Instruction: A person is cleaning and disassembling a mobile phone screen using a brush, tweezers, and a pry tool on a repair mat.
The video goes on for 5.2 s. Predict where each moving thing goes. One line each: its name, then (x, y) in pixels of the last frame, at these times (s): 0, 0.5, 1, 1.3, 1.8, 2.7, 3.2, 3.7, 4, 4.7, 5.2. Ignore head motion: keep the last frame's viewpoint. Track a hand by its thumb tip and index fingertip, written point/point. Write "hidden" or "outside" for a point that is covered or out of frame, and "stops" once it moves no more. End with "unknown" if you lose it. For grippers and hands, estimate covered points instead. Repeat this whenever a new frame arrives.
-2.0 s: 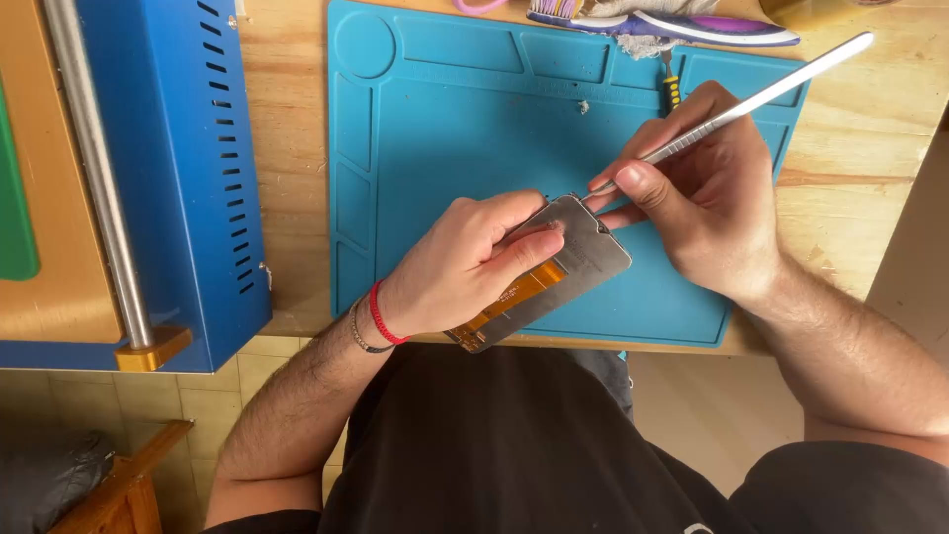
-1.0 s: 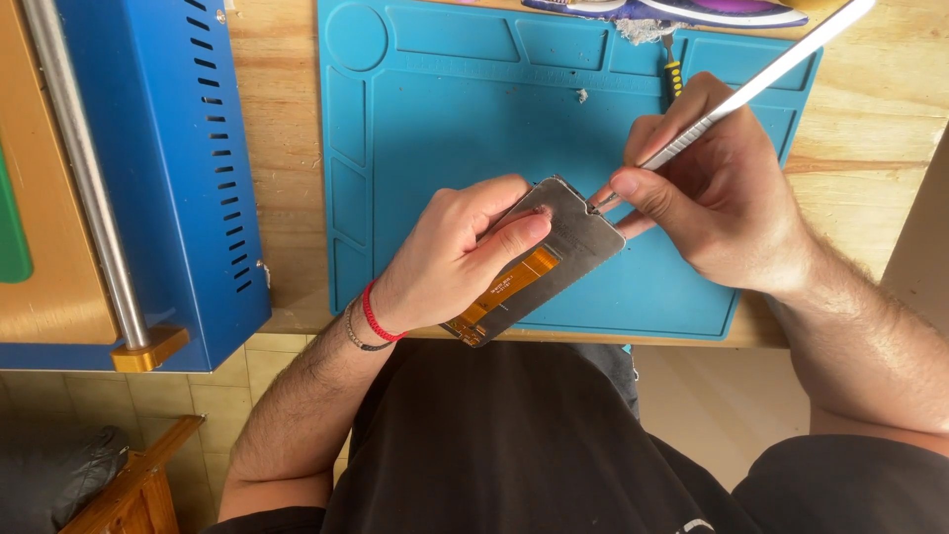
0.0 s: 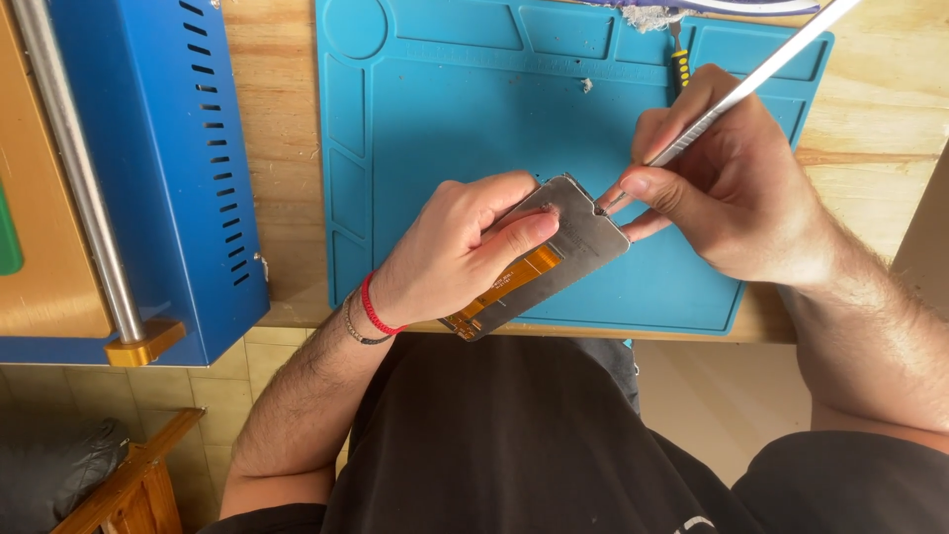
silver metal scalpel: (735, 96) (733, 98) (739, 98) (736, 102) (725, 94) (735, 93) (723, 97) (736, 84) (724, 93) (772, 74) (745, 142)
left hand: (554, 218)/(485, 233) (552, 212)/(483, 227) (558, 213)/(492, 233) (560, 216)/(484, 227) (554, 212)/(484, 227) (567, 227)/(496, 239) (564, 223)/(489, 231) (551, 204)/(480, 226) (552, 207)/(483, 226) (561, 225)/(485, 229) (568, 234)/(496, 242)
right hand: (625, 180)/(660, 153) (631, 180)/(668, 150) (637, 167)/(671, 134) (628, 178)/(662, 151) (636, 185)/(657, 164) (622, 156)/(654, 130) (624, 174)/(655, 146) (654, 147)/(680, 128) (634, 163)/(665, 138) (675, 119)/(688, 110) (661, 97)/(663, 128)

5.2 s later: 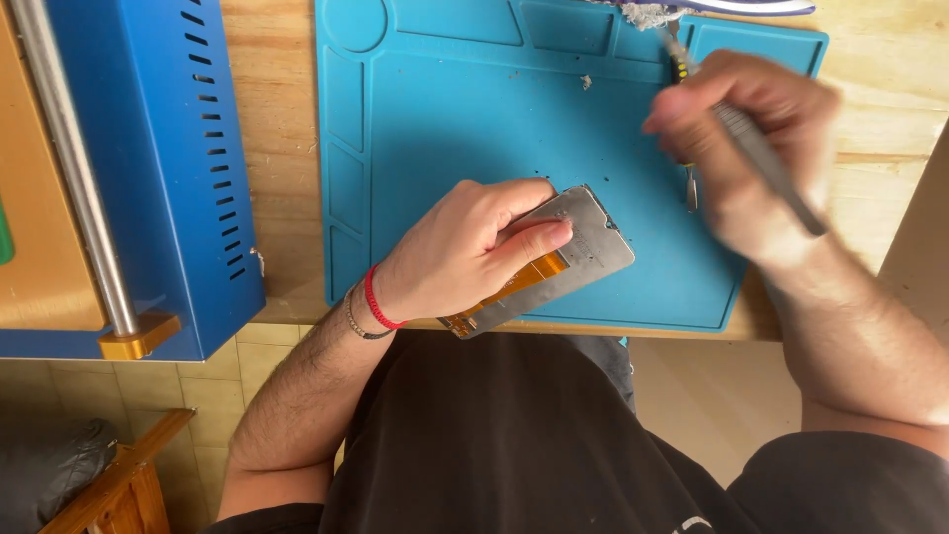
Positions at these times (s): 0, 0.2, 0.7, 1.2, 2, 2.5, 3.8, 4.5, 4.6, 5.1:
phone screen with orange flex cable: (541, 261) (539, 261) (537, 263) (538, 263) (539, 262) (536, 267) (534, 247) (538, 252) (538, 250) (515, 222)
silver metal scalpel: (744, 138) (717, 142) (745, 116) (757, 92) (741, 90) (749, 94) (734, 102) (736, 95) (740, 93) (759, 81)
left hand: (569, 229)/(497, 237) (569, 226)/(496, 232) (567, 225)/(498, 235) (570, 227)/(502, 237) (570, 225)/(497, 234) (573, 233)/(500, 236) (553, 206)/(484, 221) (562, 215)/(487, 224) (562, 212)/(489, 225) (516, 163)/(452, 198)
right hand: (661, 94)/(664, 125) (658, 120)/(625, 99) (637, 166)/(644, 155) (625, 158)/(643, 145) (627, 164)/(639, 155) (623, 165)/(639, 150) (652, 194)/(653, 181) (640, 168)/(648, 158) (643, 166)/(649, 156) (665, 147)/(681, 135)

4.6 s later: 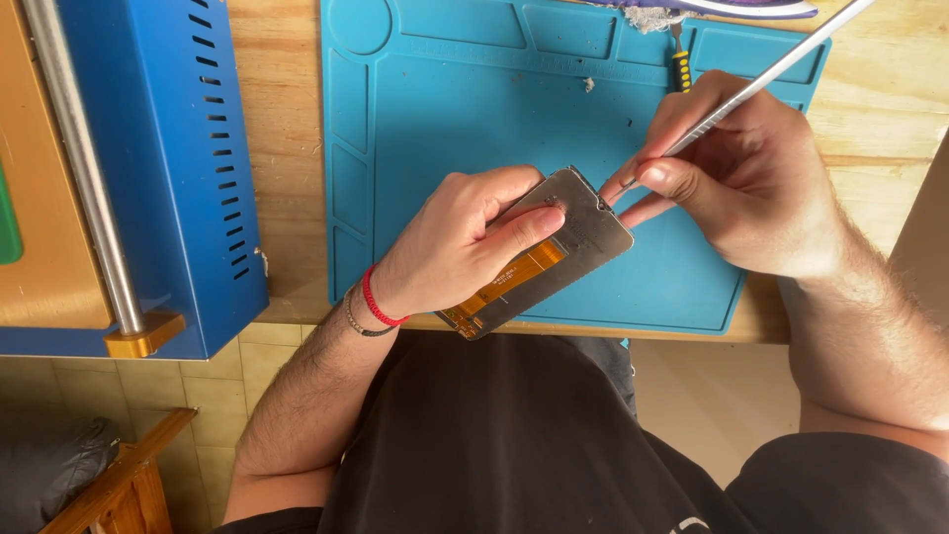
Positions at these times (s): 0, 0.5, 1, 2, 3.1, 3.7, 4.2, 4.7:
phone screen with orange flex cable: (540, 252) (517, 224) (525, 223) (527, 219) (524, 219) (519, 219) stops
silver metal scalpel: (741, 96) (760, 85) (747, 94) (778, 108) (771, 118) (763, 114) stops
left hand: (564, 214)/(492, 227) (518, 165)/(455, 200) (565, 185)/(539, 164) (560, 170)/(537, 163) (556, 166)/(526, 174) (549, 163)/(500, 177) (551, 160)/(505, 174) (547, 163)/(515, 162)
right hand: (645, 169)/(651, 159) (667, 150)/(683, 138) (617, 183)/(639, 149) (634, 144)/(658, 136) (607, 159)/(632, 157) (597, 172)/(621, 161) stops

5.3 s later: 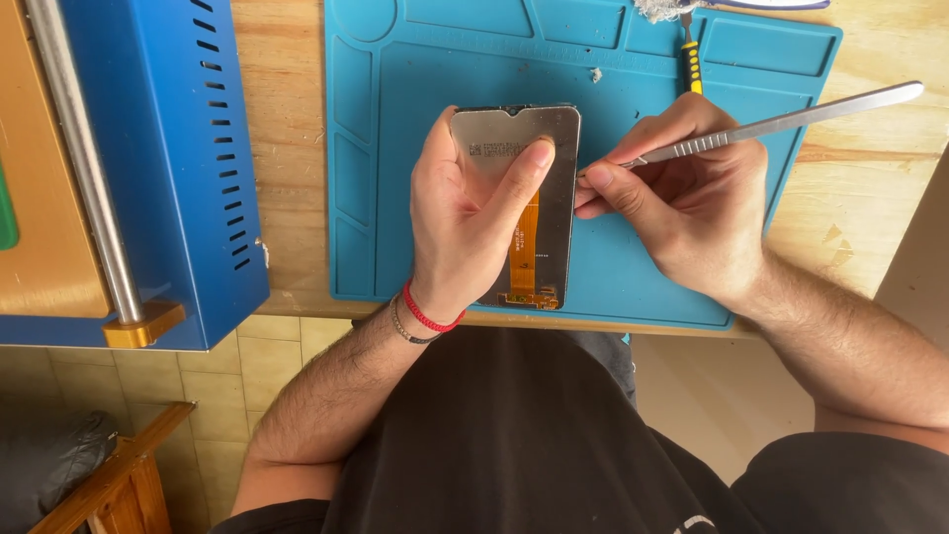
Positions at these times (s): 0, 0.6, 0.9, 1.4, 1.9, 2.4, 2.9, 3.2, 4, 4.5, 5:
phone screen with orange flex cable: (516, 206) (511, 203) (502, 196) (472, 172) (532, 208) (447, 155) (512, 199) (478, 191) (486, 202) (534, 263) (534, 292)
silver metal scalpel: (752, 131) (740, 142) (721, 156) (693, 190) (805, 132) (688, 217) (775, 167) (849, 125) (748, 222) (836, 137) (863, 90)
purple and white toothbrush: (712, 1) (712, 1) (712, 1) (712, 1) (712, 1) (712, 1) (740, 68) (757, 108) (667, 253) (726, 151) (778, 80)
left hand: (542, 146)/(516, 146) (534, 143)/(510, 131) (519, 133)/(497, 121) (467, 100)/(449, 92) (550, 152)/(529, 136) (435, 103)/(407, 82) (533, 143)/(507, 121) (480, 114)/(467, 89) (494, 121)/(483, 106) (562, 203)/(557, 167) (571, 256)/(560, 221)
right hand: (590, 176)/(614, 165) (582, 191)/(611, 182) (573, 212)/(593, 197) (568, 246)/(572, 247) (668, 112)/(626, 117) (603, 216)/(620, 204) unknown

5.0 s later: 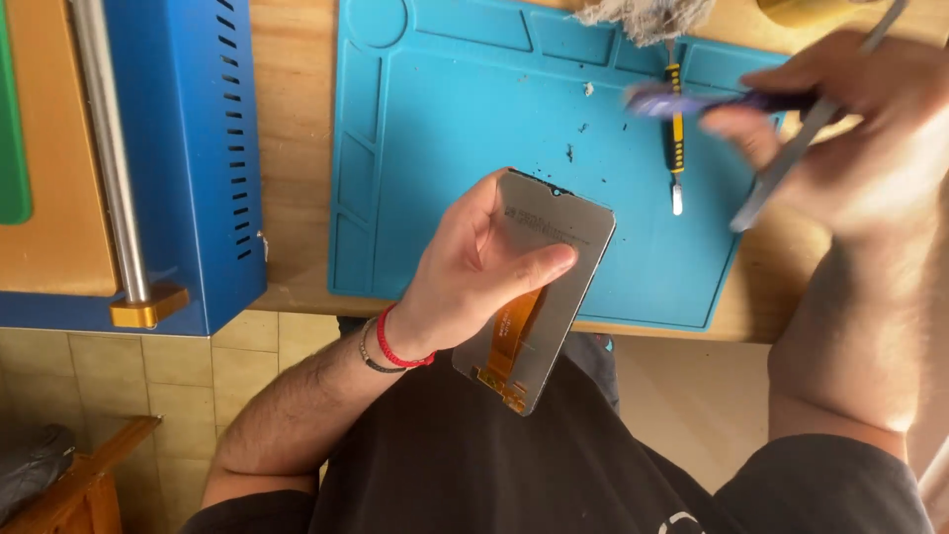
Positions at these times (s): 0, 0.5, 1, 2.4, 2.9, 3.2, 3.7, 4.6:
phone screen with orange flex cable: (534, 289) (538, 264) (547, 296) (587, 339) (580, 332) (576, 290) (516, 275) (514, 280)
silver metal scalpel: (819, 116) (741, 189) (810, 130) (747, 147) (755, 93) (733, 113) (691, 150) (689, 125)
purple and white toothbrush: (749, 102) (667, 208) (735, 161) (693, 155) (709, 102) (677, 49) (666, 55) (666, 55)
left hand: (568, 256)/(558, 224) (576, 251)/(526, 223) (577, 310)/(549, 231) (577, 367)/(573, 323) (588, 357)/(575, 309) (596, 315)/(556, 277) (571, 239)/(514, 247) (568, 245)/(509, 251)
right hand: (702, 148)/(727, 119) (636, 233)/(653, 175) (687, 204)/(709, 153) (664, 224)/(678, 192) (652, 114)/(693, 93) (785, 77)/(730, 21) (607, 187)/(596, 174) (589, 192)/(608, 174)

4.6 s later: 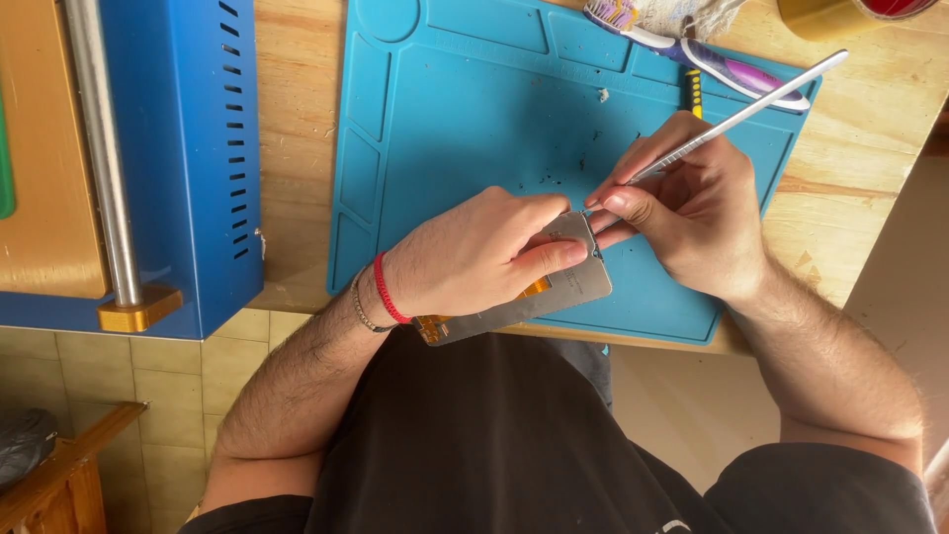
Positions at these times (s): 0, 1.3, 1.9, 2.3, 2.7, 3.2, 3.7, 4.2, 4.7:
phone screen with orange flex cable: (522, 282) (522, 281) (524, 276) (523, 268) (519, 270) (517, 265) (527, 244) (533, 251) (531, 264)
silver metal scalpel: (716, 131) (725, 134) (733, 133) (733, 139) (722, 130) (732, 126) (697, 62) (617, 58) (617, 58)
purple and white toothbrush: (694, 55) (694, 55) (694, 55) (694, 55) (694, 55) (694, 55) (694, 55) (704, 54) (716, 185)
left hand: (580, 248)/(518, 252) (581, 244)/(517, 249) (581, 238)/(519, 243) (577, 219)/(503, 222) (579, 223)/(507, 228) (574, 214)/(501, 220) (555, 173)/(505, 206) (586, 219)/(546, 223) (585, 254)/(512, 237)
right hand: (606, 195)/(626, 177) (608, 198)/(630, 181) (611, 203)/(631, 187) (613, 215)/(635, 200) (616, 205)/(633, 188) (618, 204)/(638, 189) (704, 131)/(705, 119) (690, 43)/(697, 33) (708, 189)/(705, 190)

